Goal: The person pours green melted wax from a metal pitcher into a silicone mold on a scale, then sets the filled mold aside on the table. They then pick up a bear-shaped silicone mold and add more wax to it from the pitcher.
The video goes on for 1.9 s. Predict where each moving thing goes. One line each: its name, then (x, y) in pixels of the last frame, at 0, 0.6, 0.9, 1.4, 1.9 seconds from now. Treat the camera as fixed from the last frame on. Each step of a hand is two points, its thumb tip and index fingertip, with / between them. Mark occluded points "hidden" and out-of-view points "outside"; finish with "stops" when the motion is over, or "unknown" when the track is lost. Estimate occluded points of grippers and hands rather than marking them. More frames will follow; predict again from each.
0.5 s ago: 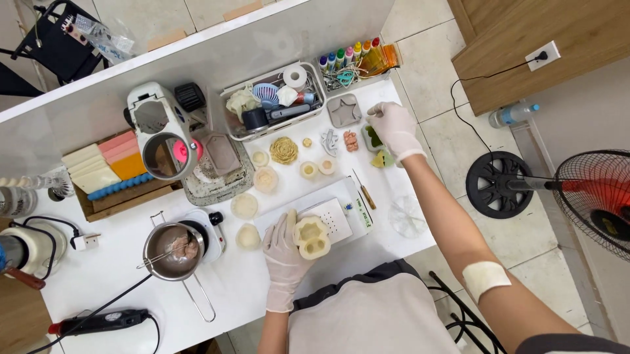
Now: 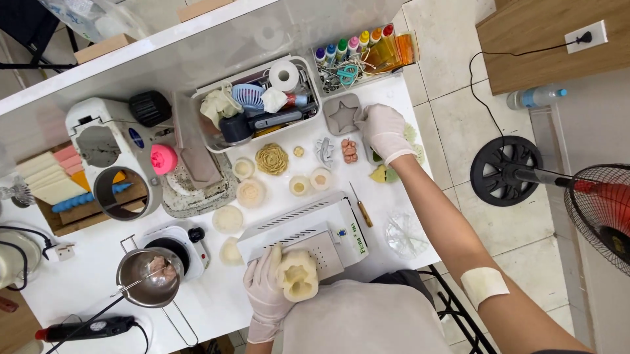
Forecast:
right hand: (355, 122)/(365, 120) (350, 70)/(355, 68) (368, 67)/(373, 55) (362, 77)/(363, 64) (361, 80)/(352, 59)

